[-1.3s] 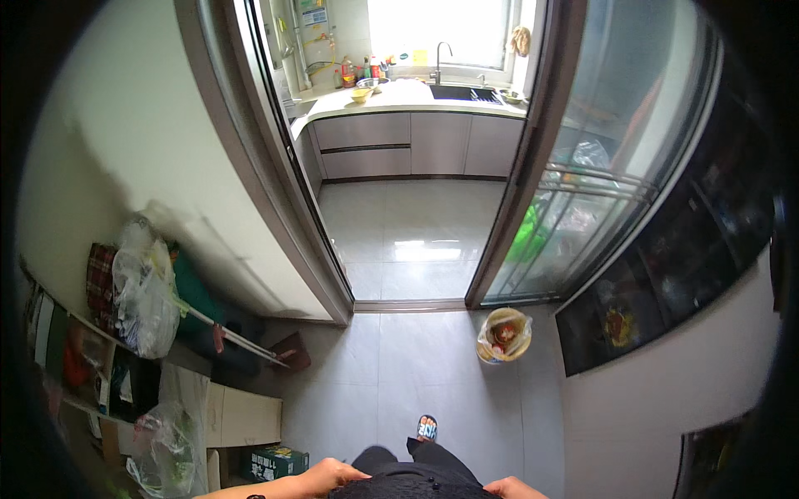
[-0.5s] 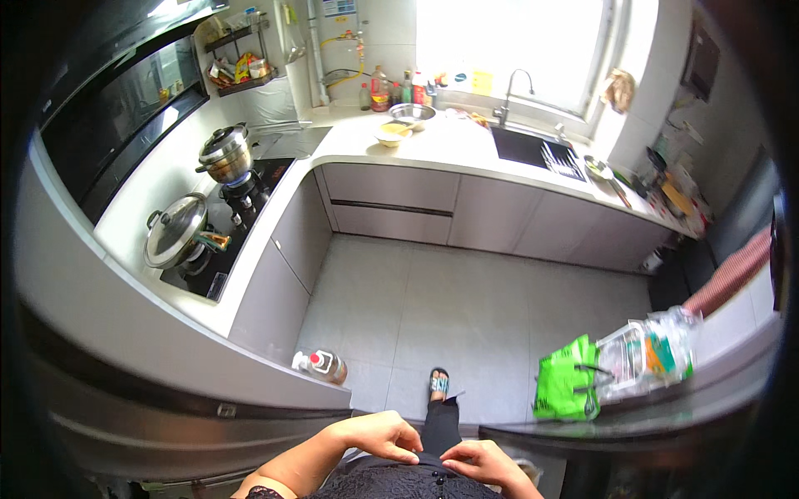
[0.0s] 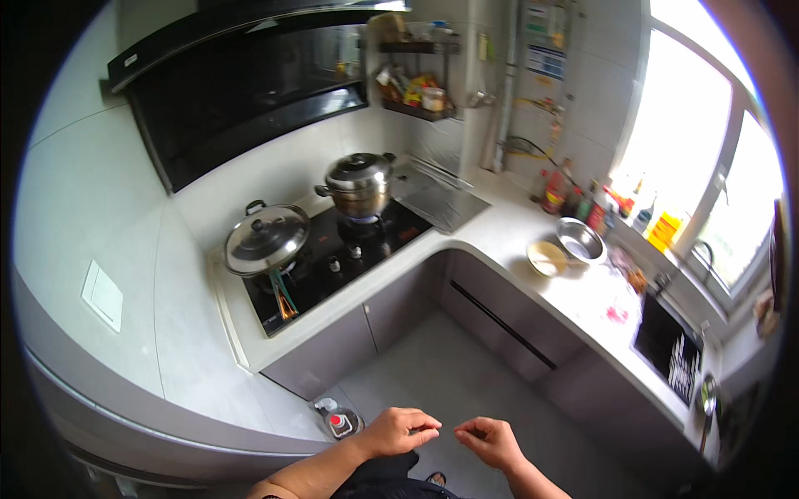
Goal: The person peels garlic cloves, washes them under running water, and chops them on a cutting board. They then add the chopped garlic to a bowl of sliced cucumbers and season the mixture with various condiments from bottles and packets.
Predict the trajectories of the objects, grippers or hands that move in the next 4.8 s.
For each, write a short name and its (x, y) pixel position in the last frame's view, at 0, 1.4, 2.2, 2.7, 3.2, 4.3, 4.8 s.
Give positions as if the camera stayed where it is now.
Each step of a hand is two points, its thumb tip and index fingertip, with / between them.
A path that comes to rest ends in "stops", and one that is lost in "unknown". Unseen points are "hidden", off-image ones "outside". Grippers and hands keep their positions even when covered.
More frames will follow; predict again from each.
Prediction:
left hand: (434, 434)/(438, 425) (178, 60)/(165, 41) (346, 22)/outside (360, 56)/(366, 28) (273, 33)/(263, 10) (457, 254)/(450, 232) (536, 296)/(534, 293)
right hand: (458, 434)/(458, 431) (327, 121)/(325, 116) (355, 153)/(354, 149) (356, 131)/(355, 126) (333, 55)/(339, 26) (468, 264)/(464, 244) (577, 305)/(575, 304)

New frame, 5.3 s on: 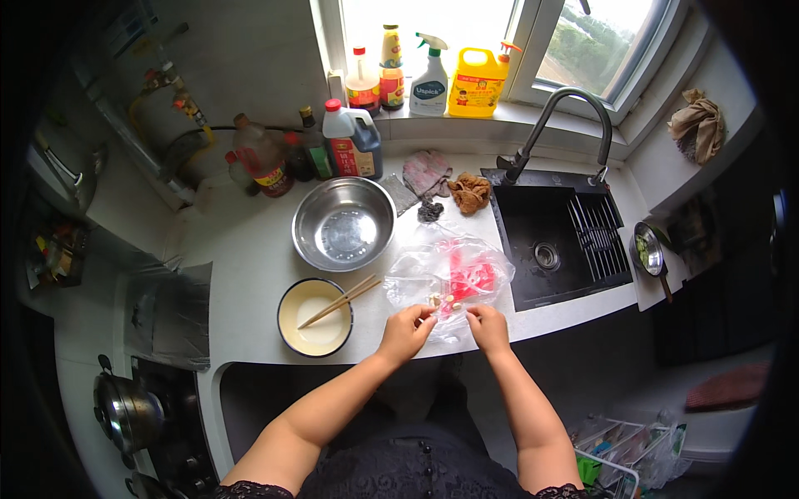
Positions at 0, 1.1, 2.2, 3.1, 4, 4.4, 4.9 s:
garlic clove: hidden hidden (437, 303) (437, 295) (461, 295) (456, 294) (464, 298)
left hand: (434, 320)/(431, 311) (439, 312)/(430, 301) (442, 323)/(439, 318) (437, 315)/(437, 304) (464, 299)/(462, 287) (456, 304)/(456, 291) (463, 301)/(463, 291)
right hand: (469, 314)/(471, 312) (450, 302)/(450, 298) (447, 312)/(453, 306) (443, 297)/(443, 293) (461, 296)/(456, 299) (462, 294)/(456, 297) (469, 299)/(469, 296)

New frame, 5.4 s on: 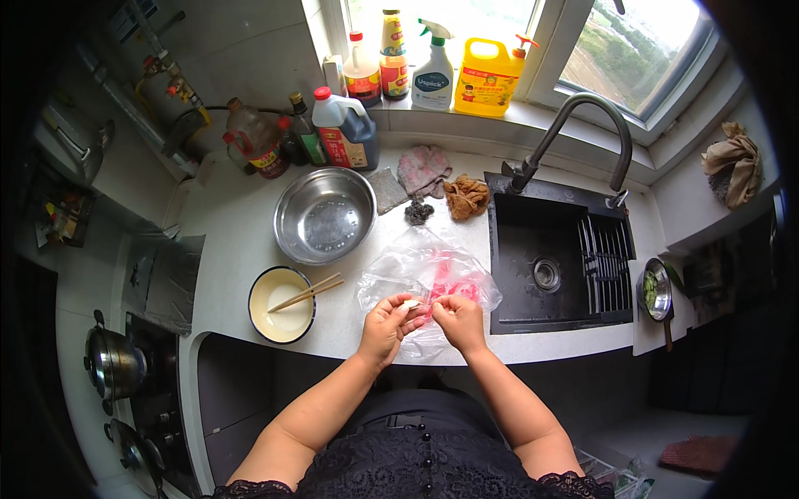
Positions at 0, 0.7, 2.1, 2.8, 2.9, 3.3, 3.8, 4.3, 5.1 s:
garlic clove: (411, 303) (421, 310) (403, 310) (411, 309) (412, 311) (415, 310) (419, 311) (417, 316) (419, 322)
left hand: (406, 305)/(412, 297) (414, 312)/(419, 304) (393, 310)/(398, 307) (404, 311)/(407, 303) (406, 312)/(410, 304) (416, 316)/(418, 307) (419, 318)/(422, 308) (418, 325)/(418, 306) (420, 331)/(423, 313)
right hand: (437, 305)/(436, 304) (429, 315)/(428, 316) (428, 315)/(426, 318) (427, 306)/(423, 302) (422, 310)/(420, 305) (421, 314)/(416, 314) (425, 308)/(425, 320) (424, 315)/(421, 314) (426, 317)/(423, 322)

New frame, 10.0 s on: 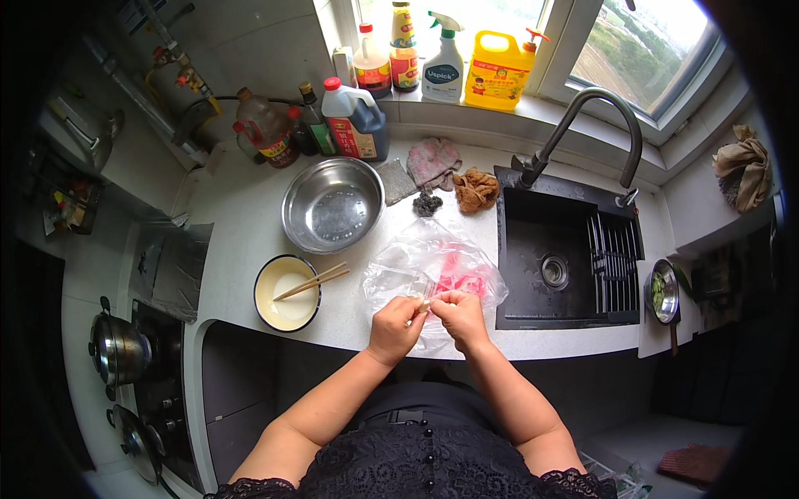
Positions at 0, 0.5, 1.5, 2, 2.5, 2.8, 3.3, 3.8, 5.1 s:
garlic clove: (424, 306) (415, 302) (426, 301) (426, 302) (422, 302) (411, 302) (396, 310) hidden (403, 317)
left hand: (424, 311)/(422, 299) (412, 306)/(422, 305) (421, 306)/(429, 297) (420, 307)/(425, 295) (417, 304)/(428, 299) (405, 302)/(419, 300) (393, 307)/(401, 305) (405, 316)/(410, 306) (401, 298)/(411, 298)
right hand: (432, 303)/(430, 304) (434, 304)/(433, 305) (434, 299)/(430, 304) (431, 303)/(430, 303) (437, 305)/(437, 306) (443, 306)/(442, 306) (455, 296)/(457, 298) (446, 288)/(447, 300) (439, 285)/(426, 289)

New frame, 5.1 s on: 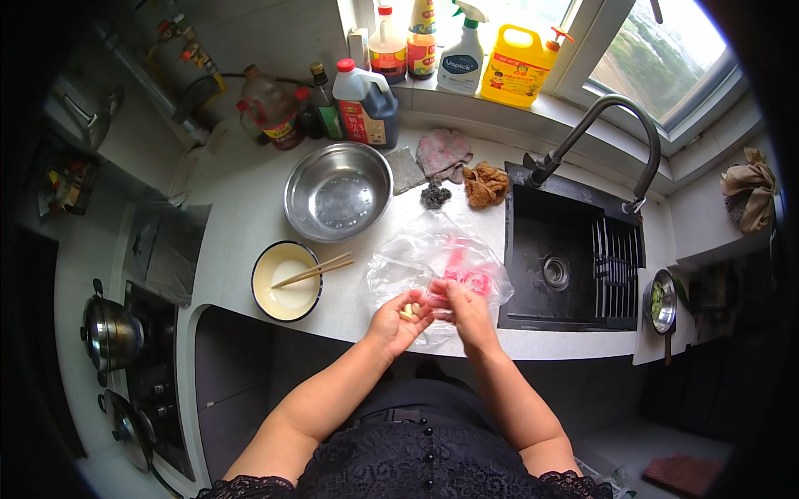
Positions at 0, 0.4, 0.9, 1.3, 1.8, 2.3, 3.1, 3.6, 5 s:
garlic clove: (407, 312) (377, 317) hidden hidden hidden hidden hidden hidden hidden
garlic clove: hidden (413, 294) (427, 290) (427, 294) (407, 294) (424, 290) (426, 291) (427, 290) (429, 306)
left hand: (406, 292)/(417, 293) (377, 294)/(387, 296) (416, 300)/(418, 293) (418, 299)/(421, 296) (404, 292)/(410, 297) (422, 293)/(428, 290) (421, 293)/(431, 289) (421, 290)/(429, 290) (428, 311)/(433, 303)
right hand: (449, 283)/(433, 285) (414, 300)/(420, 291) (423, 293)/(424, 285) (425, 296)/(423, 288) (424, 294)/(424, 285) (433, 296)/(432, 294) (433, 299)/(428, 299) (435, 299)/(434, 301) (452, 297)/(450, 300)

